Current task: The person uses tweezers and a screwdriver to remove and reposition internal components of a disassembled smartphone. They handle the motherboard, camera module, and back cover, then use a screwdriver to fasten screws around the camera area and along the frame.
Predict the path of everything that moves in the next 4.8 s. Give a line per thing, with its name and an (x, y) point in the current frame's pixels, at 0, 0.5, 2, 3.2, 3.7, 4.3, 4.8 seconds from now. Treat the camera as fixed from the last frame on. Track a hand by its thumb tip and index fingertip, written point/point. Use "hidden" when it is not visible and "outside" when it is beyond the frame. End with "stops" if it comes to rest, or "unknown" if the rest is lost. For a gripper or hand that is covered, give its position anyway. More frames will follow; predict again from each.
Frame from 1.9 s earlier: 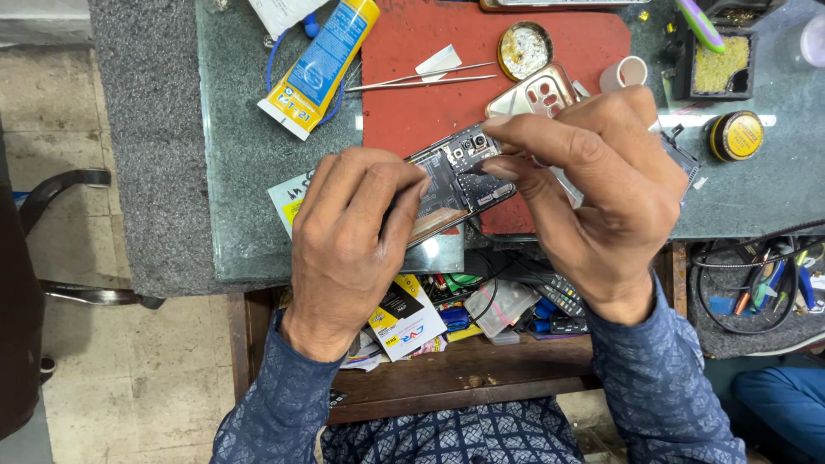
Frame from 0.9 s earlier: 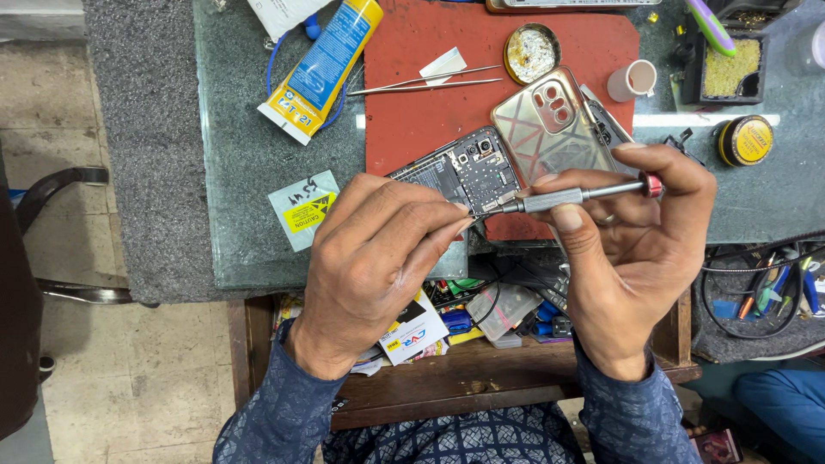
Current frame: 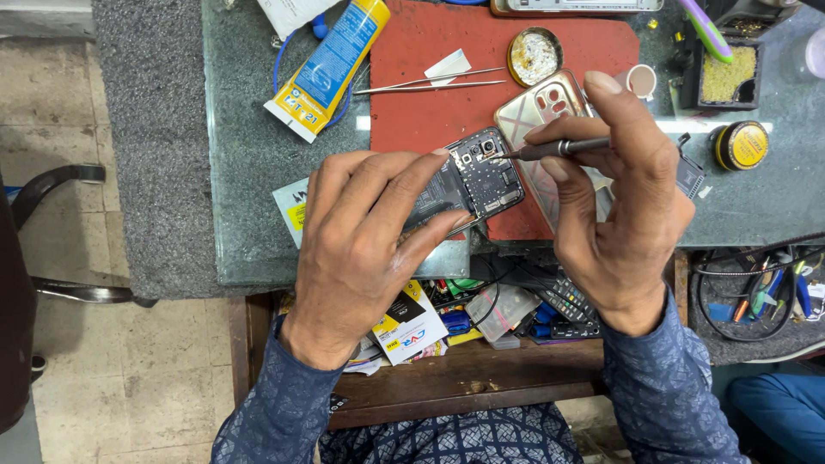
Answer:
silver precision screwdriver with red cap: (570, 148) (563, 145) (537, 122) (563, 163) (549, 182) (539, 200) (575, 204)
left hand: (463, 222)/(440, 155) (459, 221)/(439, 158) (446, 212)/(434, 158) (444, 205)/(438, 174) (446, 209)/(436, 192) (457, 217)/(442, 198) (453, 211)/(434, 169)
right hand: (552, 149)/(607, 95) (539, 149)/(586, 91) (536, 130)/(553, 67) (553, 169)/(623, 106) (537, 185)/(610, 131) (525, 207)/(590, 153) (568, 206)/(613, 167)

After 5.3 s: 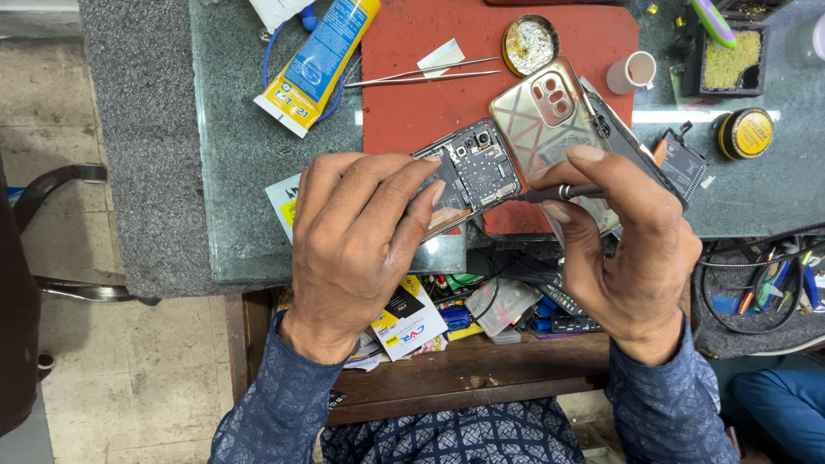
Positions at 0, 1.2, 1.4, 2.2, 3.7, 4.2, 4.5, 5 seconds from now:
opened smartphone with exposed motherboard: (443, 184) (441, 185) (441, 184) (441, 188) (424, 192) stops
silver precision screwdriver with red cap: (567, 192) (535, 204) (544, 199) (662, 130) (699, 256) (685, 248) (672, 215) (606, 178)
clear phone case with geometric pattern: (554, 137) (554, 137) (554, 137) (554, 137) (554, 137) (618, 132) (645, 124) (439, 17)
left hand: (435, 190)/(430, 162) (425, 187)/(424, 163) (424, 186)/(423, 162) (411, 187)/(413, 164) (453, 264)/(463, 227) (522, 267)/(537, 240) (543, 256)/(562, 229) (404, 137)/(430, 112)
right hand: (556, 193)/(596, 151) (569, 216)/(559, 178) (538, 205)/(555, 176) (641, 139)/(735, 97) (724, 256)/(785, 247) (732, 230)/(783, 215) (710, 202)/(759, 180) (634, 186)/(655, 177)

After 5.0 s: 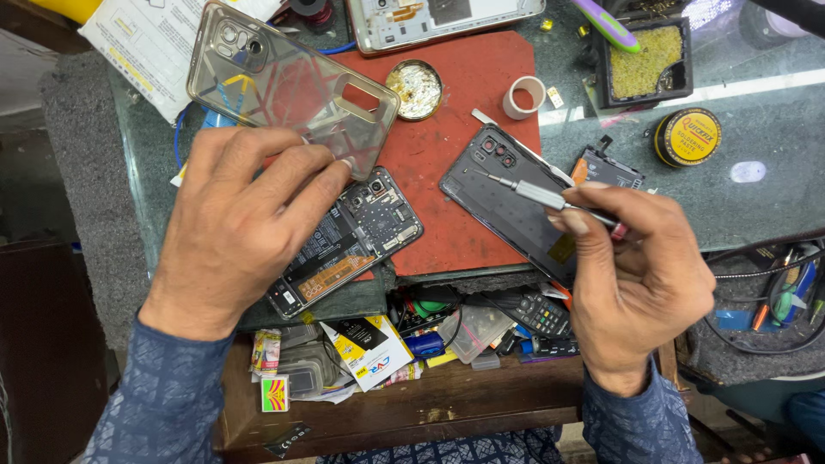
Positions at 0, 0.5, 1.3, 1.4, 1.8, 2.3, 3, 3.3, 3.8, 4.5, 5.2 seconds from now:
opened smartphone with exposed motherboard: (333, 245) (333, 245) (333, 245) (333, 245) (333, 245) (333, 245) (333, 245) (333, 245) (352, 241) stops
silver precision screwdriver with red cap: (548, 198) (559, 190) (514, 308) (512, 317) (503, 328) (501, 337) (518, 312) (485, 174) (442, 157) (411, 148) (404, 161)
clear phone case with geometric pattern: (294, 90) (282, 91) stops
left hand: (320, 189)/(341, 162) (333, 181)/(344, 159) (417, 336)/(409, 292) (431, 349)/(422, 305) (414, 348)/(421, 321) (411, 342)/(409, 333) (412, 366)/(404, 317) (366, 286)/(284, 240) (383, 295)/(301, 232) (383, 293)/(303, 232) (380, 292)/(312, 235)
right hand: (579, 204)/(598, 193) (593, 191)/(604, 189) (555, 297)/(563, 294) (552, 309)/(560, 303) (543, 322)/(550, 311) (534, 330)/(540, 319) (506, 309)/(564, 270) (481, 167)/(514, 130) (440, 159)/(440, 107) (417, 163)/(396, 115) (409, 147)/(383, 110)

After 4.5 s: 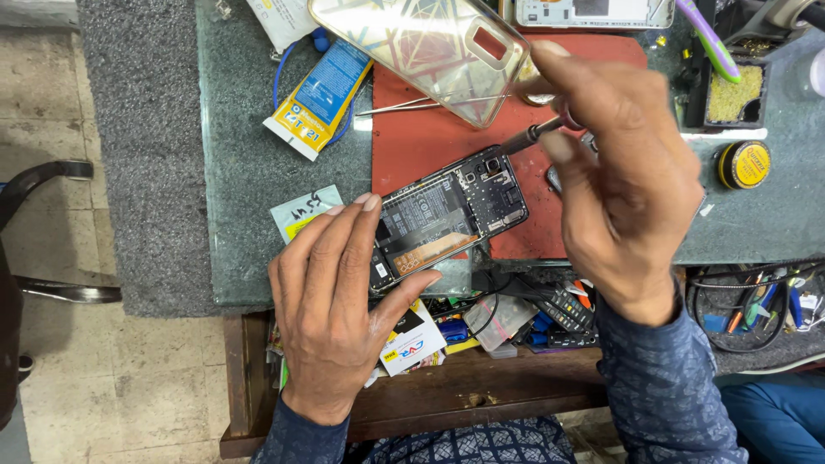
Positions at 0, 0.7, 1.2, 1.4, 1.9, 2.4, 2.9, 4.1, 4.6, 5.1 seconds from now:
opened smartphone with exposed motherboard: (434, 219) (433, 218) (428, 215) (422, 215) (407, 220) (378, 183) (431, 209) (413, 216) stops
silver precision screwdriver with red cap: (535, 133) (527, 144) (721, 122) (774, 211) (690, 287) (678, 266) (670, 218) (614, 300) (658, 255) (667, 258)
clear phone case with geometric pattern: (419, 45) (419, 45) (419, 45) (419, 45) (419, 45) (419, 45) (419, 45) (516, 157) (544, 182) (549, 187)
dark grey phone back cover: (554, 180) (554, 180) (554, 180) (554, 180) (612, 205) (601, 205) (588, 183) (604, 192) stops
white printed screen protector packet: (284, 18) (284, 18) (284, 18) (284, 18) (284, 18) (284, 18) (284, 18) (284, 18) (284, 18) outside
left hand: (431, 276)/(368, 203) (429, 275)/(375, 207) (415, 267)/(365, 202) (413, 273)/(363, 199) (405, 269)/(374, 168) (396, 243)/(342, 116) (432, 263)/(419, 149) (457, 197)/(472, 201) (387, 15)/outside outside
right hand: (527, 148)/(541, 96) (524, 131)/(536, 88) (657, 167)/(766, 88) (724, 229)/(809, 171) (613, 274)/(674, 229) (612, 253)/(667, 233) (618, 205)/(650, 176) (568, 256)/(604, 227) (620, 204)/(620, 187) (635, 201)/(648, 184)

